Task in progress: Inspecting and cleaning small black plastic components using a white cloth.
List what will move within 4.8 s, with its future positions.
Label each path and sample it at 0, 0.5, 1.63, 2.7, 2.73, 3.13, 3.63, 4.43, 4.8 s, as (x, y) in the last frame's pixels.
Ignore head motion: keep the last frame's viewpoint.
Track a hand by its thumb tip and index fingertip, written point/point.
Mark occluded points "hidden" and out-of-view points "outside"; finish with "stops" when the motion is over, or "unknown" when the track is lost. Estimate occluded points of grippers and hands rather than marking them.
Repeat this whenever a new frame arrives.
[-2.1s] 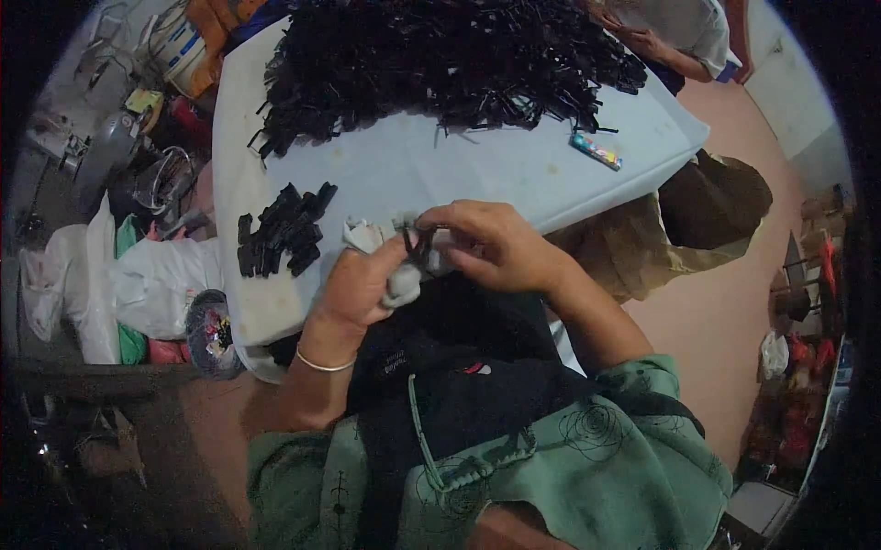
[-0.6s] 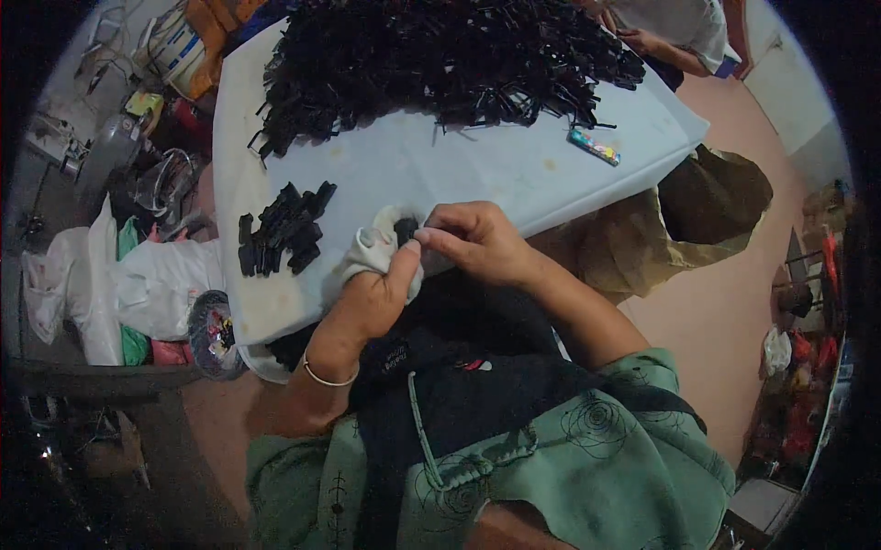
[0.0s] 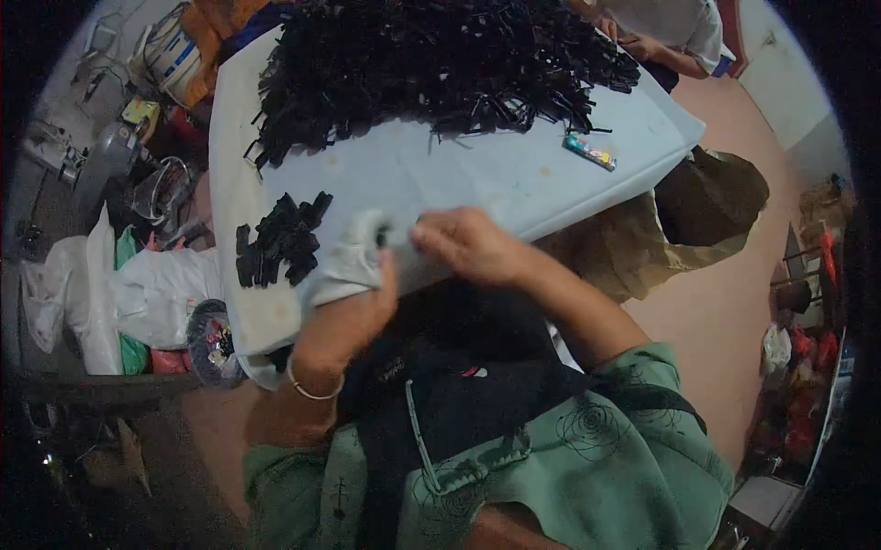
white cloth: (351, 258) (289, 254) (357, 267) (370, 269) (370, 270) (366, 280) (365, 281) (365, 266) (375, 274)
left hand: (376, 250)/(376, 221) (325, 244)/(312, 211) (390, 258)/(387, 245) (405, 265)/(405, 247) (406, 267)/(407, 249) (407, 266)/(401, 243) (404, 271)/(394, 246) (395, 270)/(394, 257) (406, 277)/(416, 255)
right hand: (420, 219)/(431, 231) (443, 129)/(465, 131) (429, 218)/(445, 199) (405, 278)/(420, 257) (407, 260)/(424, 247) (409, 254)/(424, 264) (406, 259)/(417, 273) (427, 271)/(429, 259) (419, 260)/(433, 257)

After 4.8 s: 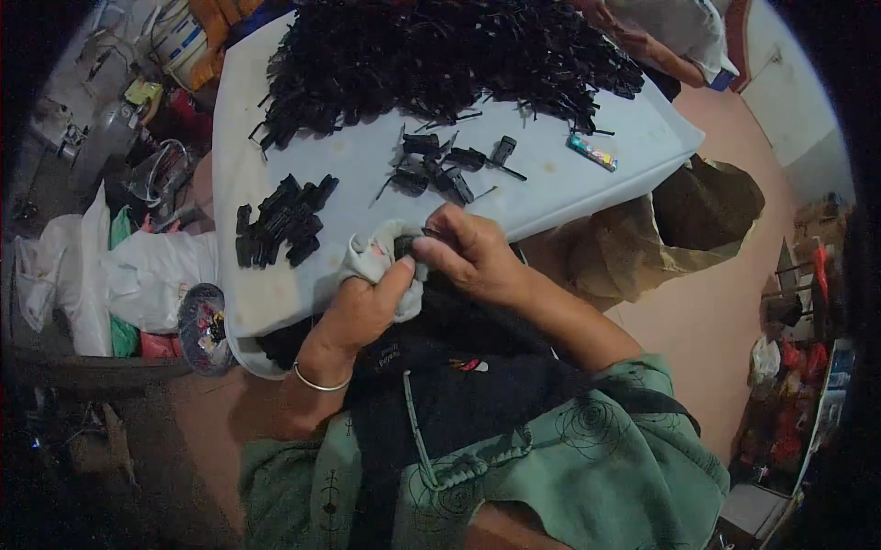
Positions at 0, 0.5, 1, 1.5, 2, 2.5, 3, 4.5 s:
white cloth: (376, 257) (368, 264) (357, 248) (379, 243) (376, 259) (350, 240) (373, 249) (356, 255)
black plastic component: (456, 186) (456, 186) (443, 198) (425, 219) (417, 232) (381, 217) (405, 237) hidden
black plastic component: hidden hidden hidden (429, 174) (429, 174) (429, 174) (429, 174) (383, 240)
left hand: (408, 261)/(418, 241) (399, 273)/(393, 255) (380, 238)/(373, 218) (418, 240)/(416, 222) (416, 253)/(415, 228) (390, 227)/(388, 217) (408, 249)/(412, 232) (380, 250)/(392, 229)
right hand: (421, 245)/(435, 242) (403, 258)/(409, 266) (472, 228)/(469, 216) (421, 243)/(440, 239) (420, 238)/(431, 253) (427, 247)/(429, 241) (421, 247)/(433, 255) (420, 233)/(435, 237)

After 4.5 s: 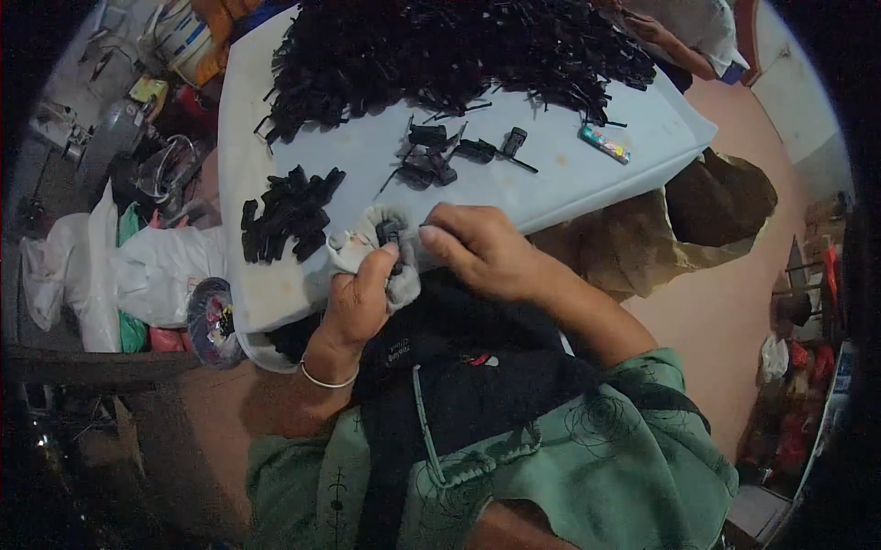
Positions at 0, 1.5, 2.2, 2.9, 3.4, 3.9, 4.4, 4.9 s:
white cloth: (363, 249) (391, 252) (376, 245) (353, 234) (380, 245) (376, 252) (285, 238) (362, 213)
black plastic component: (439, 168) (417, 234) (418, 222) (377, 211) (408, 234) (404, 234) hidden hidden
black plastic component: (416, 177) (416, 177) (416, 177) (416, 177) (416, 177) (416, 177) (416, 179) (404, 196)
left hand: (388, 244)/(400, 223) (405, 218)/(427, 212) (426, 245)/(425, 221) (385, 222)/(388, 208) (417, 249)/(426, 227) (412, 256)/(410, 231) (324, 216)/(318, 179) (408, 211)/(407, 191)
right hand: (428, 227)/(444, 231) (446, 229)/(426, 211) (431, 226)/(444, 234) (432, 249)/(434, 239) (427, 234)/(436, 236) (412, 243)/(427, 246) (429, 196)/(439, 176) (426, 229)/(423, 201)

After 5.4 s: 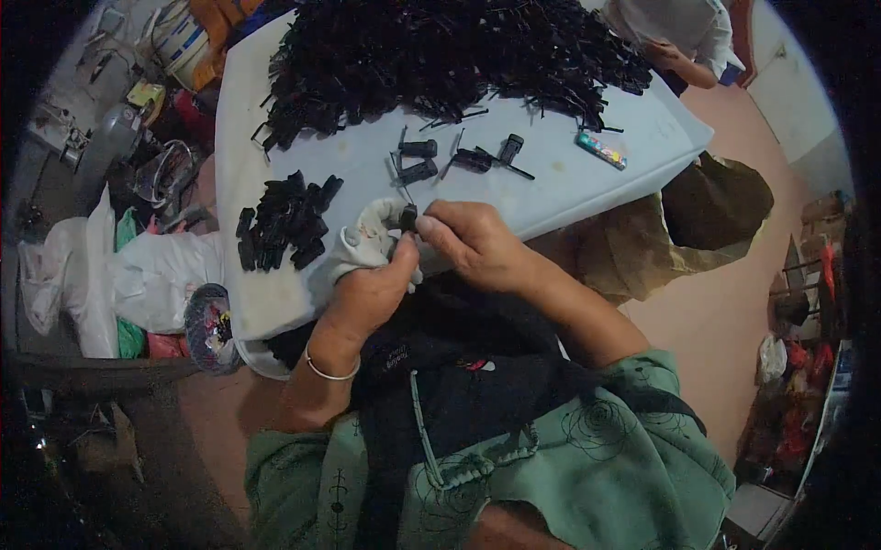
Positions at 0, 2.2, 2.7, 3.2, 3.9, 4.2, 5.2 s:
white cloth: (369, 239) (361, 256) (371, 245) (372, 259) (368, 245) (380, 255) (373, 235)
black plastic component: (418, 170) (372, 217) (411, 230) (412, 233) (402, 233) (414, 237) hidden
black plastic component: (511, 148) (511, 148) (511, 148) (511, 148) (511, 148) (511, 148) (419, 217)
left hand: (415, 238)/(409, 215) (353, 216)/(370, 207) (406, 235)/(408, 221) (410, 251)/(403, 226) (406, 244)/(407, 221) (414, 260)/(416, 237) (416, 225)/(418, 212)
right hand: (421, 221)/(435, 231) (427, 228)/(429, 209) (410, 224)/(431, 226) (415, 233)/(428, 248) (421, 242)/(427, 247) (417, 246)/(428, 254) (436, 250)/(450, 237)

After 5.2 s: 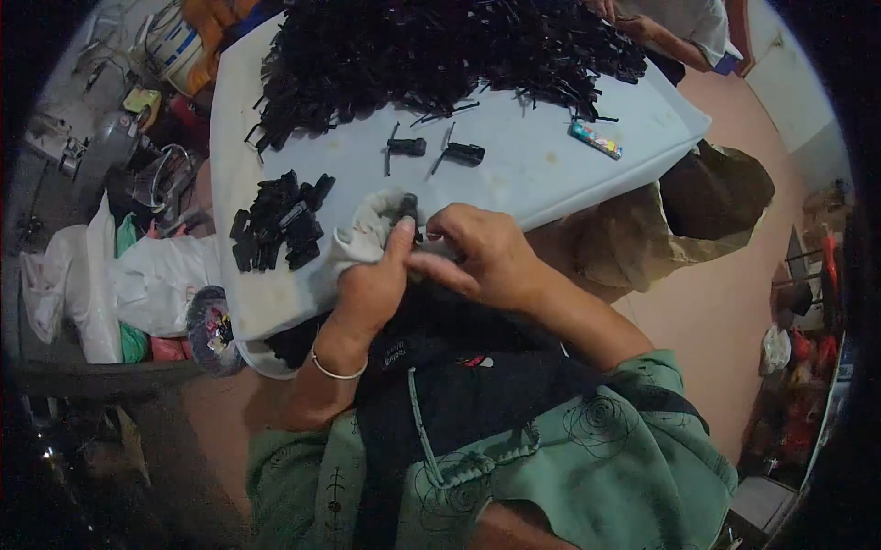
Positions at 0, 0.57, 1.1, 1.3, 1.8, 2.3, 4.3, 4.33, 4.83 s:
white cloth: (365, 232) (377, 258) (352, 237) (357, 240) (367, 244) (362, 261) (382, 259) stops
black plastic component: (407, 213) (414, 231) (381, 214) (383, 219) (396, 230) (387, 238) hidden hidden hidden
black plastic component: (464, 154) (464, 154) (464, 154) (464, 154) (464, 154) (464, 154) (419, 233) stops
left hand: (407, 221)/(409, 208) (419, 250)/(413, 225) (387, 226)/(389, 211) (390, 231)/(387, 213) (403, 244)/(403, 219) (389, 259)/(386, 238) (421, 247)/(419, 222) stops
right hand: (428, 245)/(441, 232) (418, 232)/(427, 249) (429, 243)/(431, 238) (437, 244)/(433, 233) (420, 242)/(430, 252) (395, 241)/(403, 254) (421, 233)/(432, 249) stops

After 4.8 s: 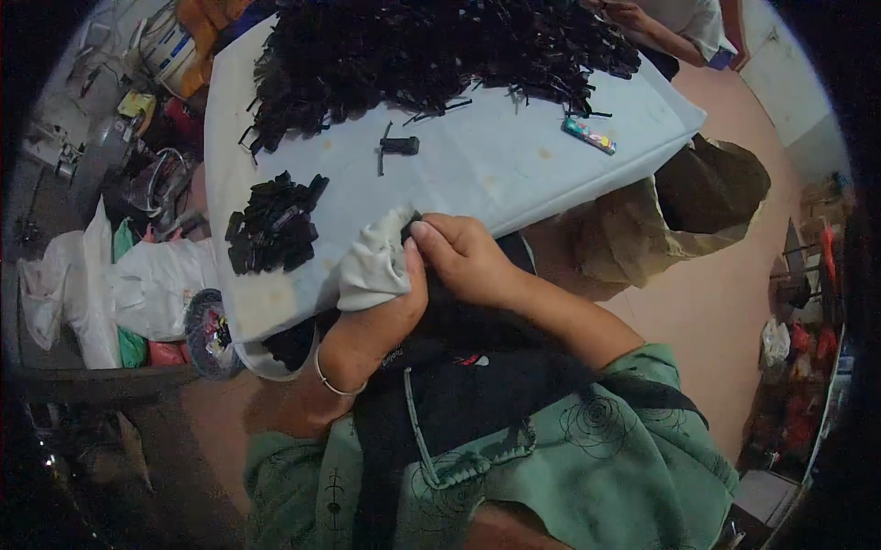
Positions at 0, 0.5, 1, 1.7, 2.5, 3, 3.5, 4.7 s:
white cloth: (374, 260) (353, 240) (357, 252) (356, 257) (349, 252) (354, 249) (354, 250) (241, 241)
black plastic component: (410, 228) (389, 217) (396, 224) (396, 229) (384, 225) (386, 228) (386, 233) hidden
left hand: (411, 246)/(408, 220) (393, 228)/(390, 215) (396, 234)/(392, 213) (395, 245)/(395, 228) (393, 237)/(386, 214) (386, 243)/(391, 217) (387, 252)/(396, 226) (279, 213)/(268, 185)
right hand: (412, 232)/(420, 248) (411, 229)/(415, 250) (402, 227)/(403, 248) (409, 238)/(411, 261) (410, 231)/(415, 247) (409, 251)/(412, 251) (397, 239)/(410, 259) (413, 165)/(412, 146)

